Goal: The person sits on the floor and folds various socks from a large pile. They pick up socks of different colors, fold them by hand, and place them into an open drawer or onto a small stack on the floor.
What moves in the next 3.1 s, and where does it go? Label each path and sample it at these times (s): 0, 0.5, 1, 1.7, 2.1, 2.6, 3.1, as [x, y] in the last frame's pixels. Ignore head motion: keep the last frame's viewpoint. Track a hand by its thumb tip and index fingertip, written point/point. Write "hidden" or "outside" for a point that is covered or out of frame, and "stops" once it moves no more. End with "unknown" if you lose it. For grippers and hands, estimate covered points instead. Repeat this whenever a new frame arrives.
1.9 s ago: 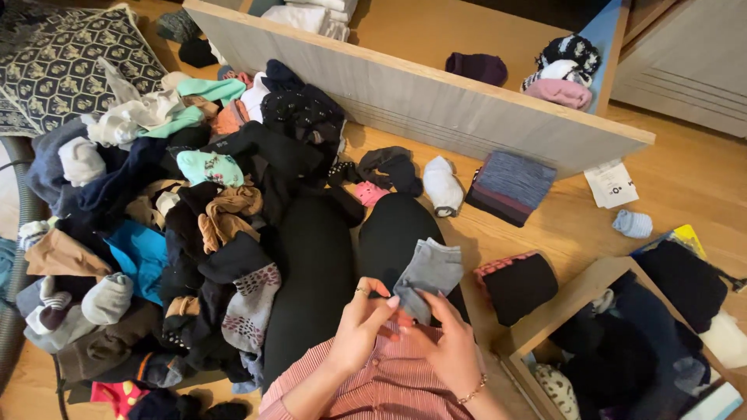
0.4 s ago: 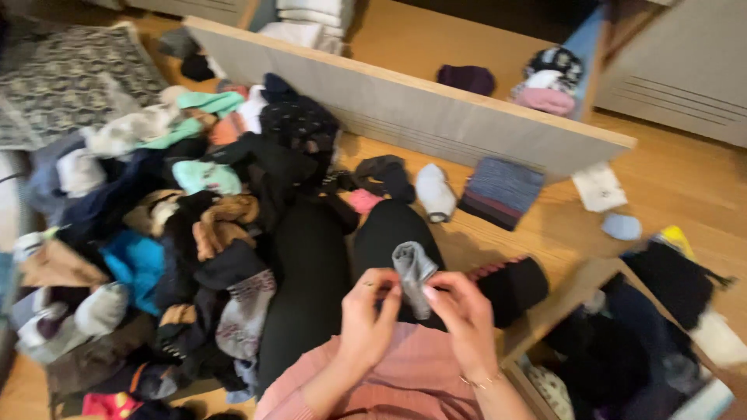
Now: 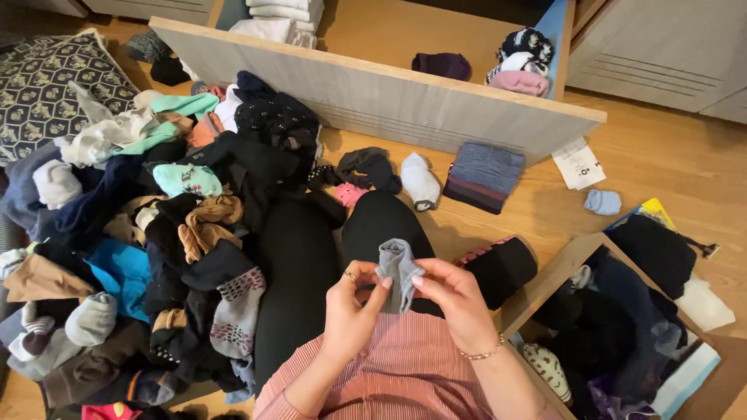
gray ankle sock: [398, 271] [397, 279] [380, 276] [433, 303] [444, 266] [408, 237] [347, 237]
small light blue sock: [602, 202] [602, 202] [602, 202] [602, 202] [602, 202] [602, 202] [567, 208]
left hand: [389, 281]/[385, 274] [395, 295]/[389, 288] [380, 286]/[381, 278] [401, 280]/[427, 280] [439, 272]/[442, 269] [391, 244]/[383, 235] [328, 245]/[316, 243]
right hand: [417, 281]/[410, 271] [410, 284]/[410, 282] [396, 294]/[392, 295] [430, 277]/[423, 268] [446, 274]/[445, 260] [551, 203]/[561, 194] [554, 210]/[571, 214]

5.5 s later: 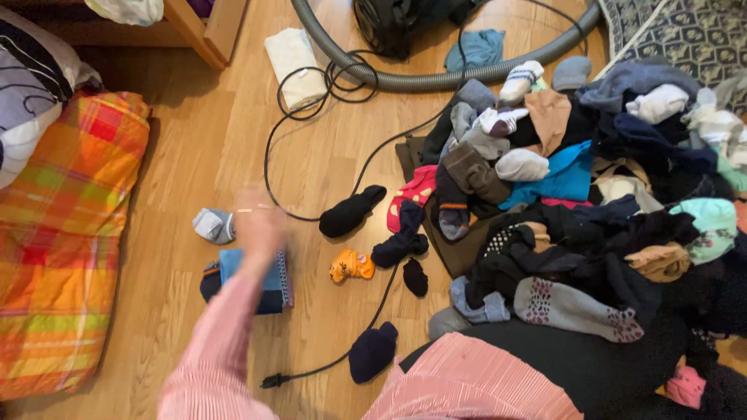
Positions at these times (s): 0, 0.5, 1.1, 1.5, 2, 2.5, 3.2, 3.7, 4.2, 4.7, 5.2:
navy sock: [372, 352] [394, 337] [624, 389] [644, 406] outside outside outside outside outside outside outside
navy sock: [372, 352] [393, 336] [585, 367] [592, 376] [505, 371] [508, 389] [508, 389] [508, 389] [508, 389] [508, 389] [494, 374]
left hand: [284, 212]/[273, 199] [393, 354]/[387, 315] [601, 405]/[634, 385] [615, 381]/[625, 374] [667, 402]/[656, 398] outside outside outside [675, 408]/[669, 413] outside [534, 399]/[546, 364]

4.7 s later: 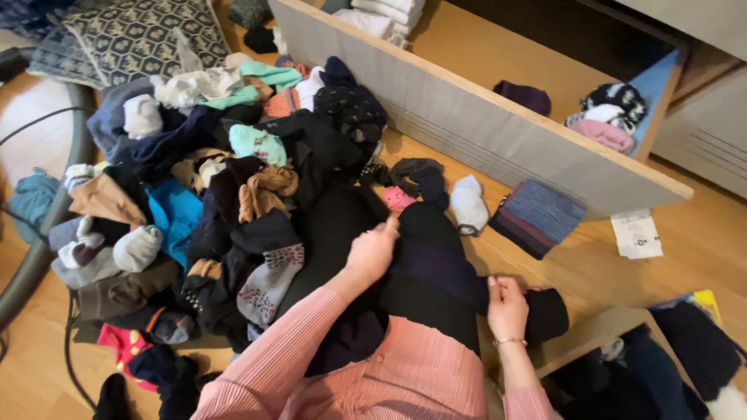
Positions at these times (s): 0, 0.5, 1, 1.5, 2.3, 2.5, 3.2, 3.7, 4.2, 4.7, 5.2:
navy sock: [438, 268] [428, 259] [428, 259] [428, 259] [428, 259] [428, 259] [428, 259] [428, 259] [440, 276] [437, 281] [453, 285]
navy sock: [350, 338] [329, 347] [345, 315] [366, 304] [435, 321] [441, 326] [438, 322] [452, 280] [433, 279] [429, 288] [447, 290]
left hand: [392, 233]/[388, 227] [293, 366]/[277, 337] [253, 339]/[246, 331] [296, 324]/[310, 295] [381, 346]/[380, 315] [375, 339]/[374, 323] [361, 279]/[365, 284] [400, 236]/[394, 227] [397, 244]/[390, 237] [401, 290]/[395, 286] [438, 315]/[441, 303]
right hand: [499, 280]/[504, 280] [389, 334]/[383, 302] [420, 311]/[423, 299] [356, 346]/[360, 309] [481, 334]/[497, 328] [488, 337]/[508, 341] [526, 340]/[520, 314] [521, 304]/[526, 281] [495, 295]/[505, 282] [408, 322]/[421, 277] [464, 277]/[465, 269]

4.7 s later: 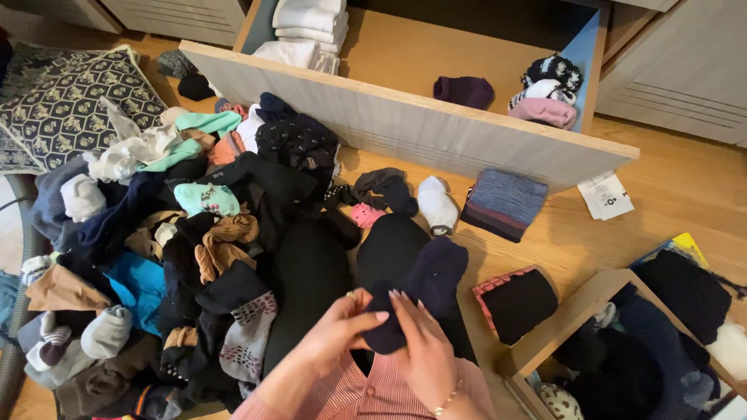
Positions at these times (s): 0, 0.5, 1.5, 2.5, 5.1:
navy sock: [418, 294] [437, 290] [413, 277] [426, 306] hidden
navy sock: [418, 294] [436, 291] [412, 278] [426, 307] hidden
left hand: [383, 312]/[377, 308] [423, 332]/[425, 317] [408, 309]/[392, 264] [391, 279]/[409, 273] [293, 298]/[302, 277]
right hand: [398, 342]/[400, 294] [446, 281]/[446, 271] [426, 298]/[426, 286] [463, 250]/[452, 245] [435, 109]/[437, 105]

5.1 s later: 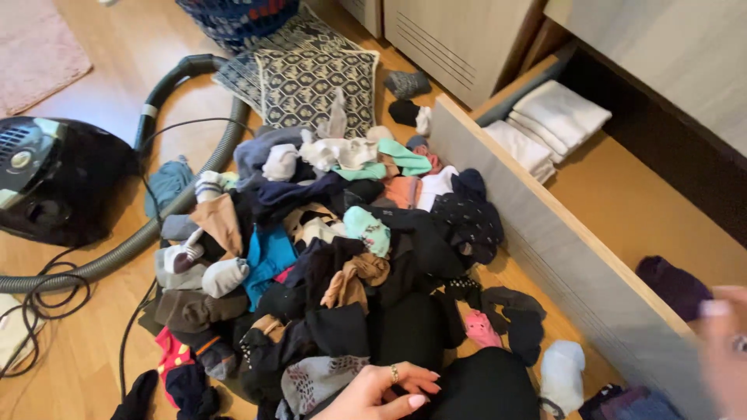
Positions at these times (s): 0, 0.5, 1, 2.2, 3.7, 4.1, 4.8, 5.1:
salmon pink underwear: [402, 191] [393, 197] [419, 235] outside outside outside outside outside
left hand: [419, 401]/[433, 381] [388, 407]/[405, 399] [382, 371]/[370, 330] outside outside outside/[461, 419] outside outside
right hand: [675, 316]/[677, 311] [391, 199]/[408, 196] [474, 219]/[461, 201] outside outside outside outside outside

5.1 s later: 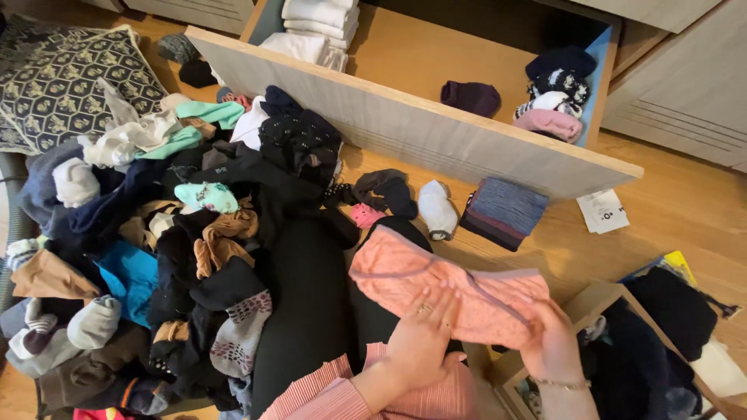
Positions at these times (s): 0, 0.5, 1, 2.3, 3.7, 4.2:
salmon pink underwear: [444, 289] [409, 285] [401, 287] [423, 298] hidden hidden
left hand: [462, 361]/[449, 292] [429, 365]/[423, 346] [408, 353]/[416, 336] [392, 294]/[399, 288] [313, 326]/[321, 311] [171, 217]/[140, 184]
right hand: [532, 298]/[526, 288] [424, 254]/[423, 253] [429, 301]/[410, 270] [463, 307]/[449, 305] [533, 243]/[541, 238] [344, 241]/[349, 227]

